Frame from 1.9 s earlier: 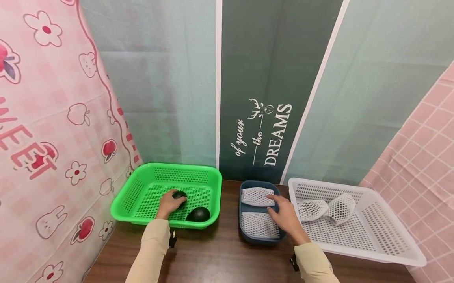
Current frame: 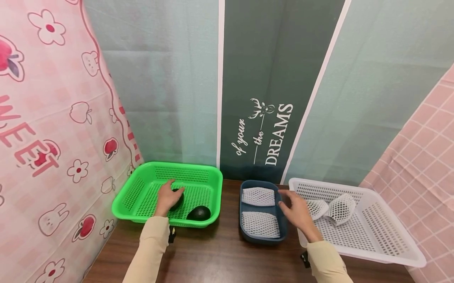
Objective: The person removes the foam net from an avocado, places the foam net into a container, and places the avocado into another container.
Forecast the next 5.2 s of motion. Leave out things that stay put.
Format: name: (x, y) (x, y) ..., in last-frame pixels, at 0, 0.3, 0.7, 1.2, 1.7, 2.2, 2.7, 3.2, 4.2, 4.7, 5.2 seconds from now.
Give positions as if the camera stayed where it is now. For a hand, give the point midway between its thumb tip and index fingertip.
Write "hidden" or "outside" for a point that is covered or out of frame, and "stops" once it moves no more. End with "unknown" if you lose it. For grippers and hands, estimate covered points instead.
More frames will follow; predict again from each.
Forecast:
left hand: (182, 185) (190, 180) (201, 178) (211, 179) (226, 182) (243, 191) (261, 204) (278, 211) (302, 222) (312, 233) (317, 234)
right hand: (286, 199) (291, 197) (301, 200) (314, 202) (324, 201) (327, 203) (326, 205) (326, 203) (326, 197) (326, 202) (324, 206)

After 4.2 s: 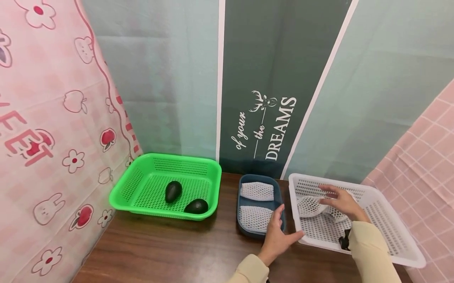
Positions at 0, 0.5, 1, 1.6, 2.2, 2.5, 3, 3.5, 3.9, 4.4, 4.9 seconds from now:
dark avocado: (309, 207) (309, 207) (309, 207) (309, 207) (309, 207) (309, 207) (308, 209) (309, 209) (310, 207) (312, 202) (315, 195)
white foam net: (310, 207) (310, 207) (310, 207) (310, 207) (310, 207) (310, 207) (309, 209) (309, 208) (311, 208) (312, 204) (313, 196)
left hand: (300, 219) (310, 231) (314, 232) (315, 231) (314, 230) (314, 230) (314, 230) (315, 231) (315, 230) (314, 226) (308, 217)
right hand: (325, 195) (326, 200) (324, 204) (316, 204) (316, 206) (316, 206) (315, 207) (315, 206) (318, 205) (322, 200) (328, 192)

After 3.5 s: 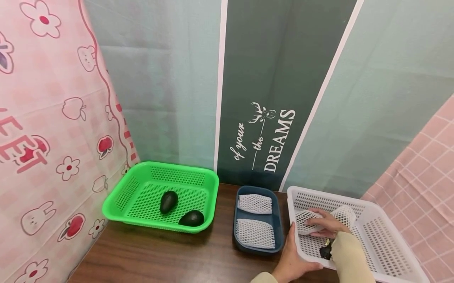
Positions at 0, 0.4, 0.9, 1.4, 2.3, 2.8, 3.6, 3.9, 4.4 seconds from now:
dark avocado: (308, 222) (309, 220) (311, 215) (314, 207) (314, 206) (310, 209) (298, 219) (296, 222) (289, 224)
white foam net: (308, 222) (309, 220) (311, 215) (314, 208) (314, 206) (310, 209) (298, 220) (296, 223) (289, 224)
left hand: (314, 246) (314, 245) (313, 240) (307, 231) (289, 218) (286, 217) (284, 213) (286, 218) (281, 221)
right hand: (314, 220) (317, 218) (322, 214) (327, 205) (324, 203) (319, 207) (306, 218) (302, 222) (298, 220)

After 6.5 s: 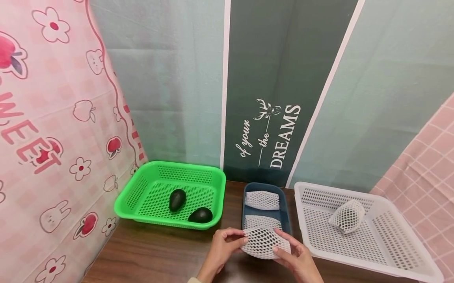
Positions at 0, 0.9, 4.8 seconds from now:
dark avocado: (264, 243) (255, 260) (245, 271)
white foam net: (265, 243) (257, 260) (254, 271)
left hand: (252, 240) (244, 259) (240, 275)
right hand: (279, 240) (270, 258) (271, 276)

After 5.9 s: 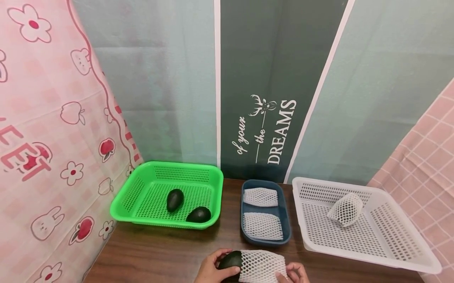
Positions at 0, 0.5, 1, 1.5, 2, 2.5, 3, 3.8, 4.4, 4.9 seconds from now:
dark avocado: (234, 265) (221, 258) (207, 240) (197, 220) (195, 210) (195, 199) (198, 192) (199, 175) (199, 176) (202, 181)
white foam net: (262, 267) (270, 257) (271, 231) (271, 218) (270, 212) (269, 205) (265, 204) (262, 205) stops
left hand: (240, 262) (226, 256) (211, 239) (204, 221) (202, 210) (200, 198) (205, 192) (207, 174) (207, 176) (208, 182)
right hand: (288, 275) (295, 267) (294, 239) (294, 224) (292, 216) (291, 209) (286, 207) (281, 208) (277, 209) (276, 212)

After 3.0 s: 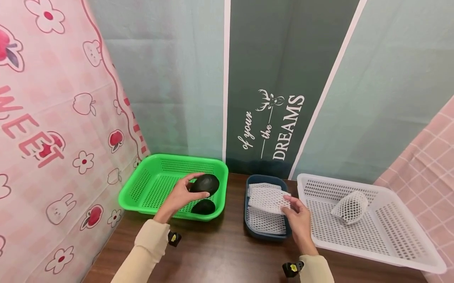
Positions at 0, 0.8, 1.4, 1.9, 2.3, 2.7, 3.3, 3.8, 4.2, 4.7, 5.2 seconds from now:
dark avocado: (204, 186) (205, 169) (204, 169) (207, 175) (204, 180) (206, 184) (206, 189) (203, 192) (200, 196) stops
white foam net: (270, 200) (266, 200) (265, 202) (266, 204) (264, 204) (263, 206) stops
left hand: (210, 185) (213, 168) (212, 170) (213, 176) (211, 183) (212, 186) (213, 191) (212, 189) (212, 188) (218, 173) (225, 173)
right hand: (290, 203) (285, 204) (281, 205) (280, 207) (275, 208) (268, 213) (266, 218) (266, 217) (266, 214) (271, 207) (288, 203)

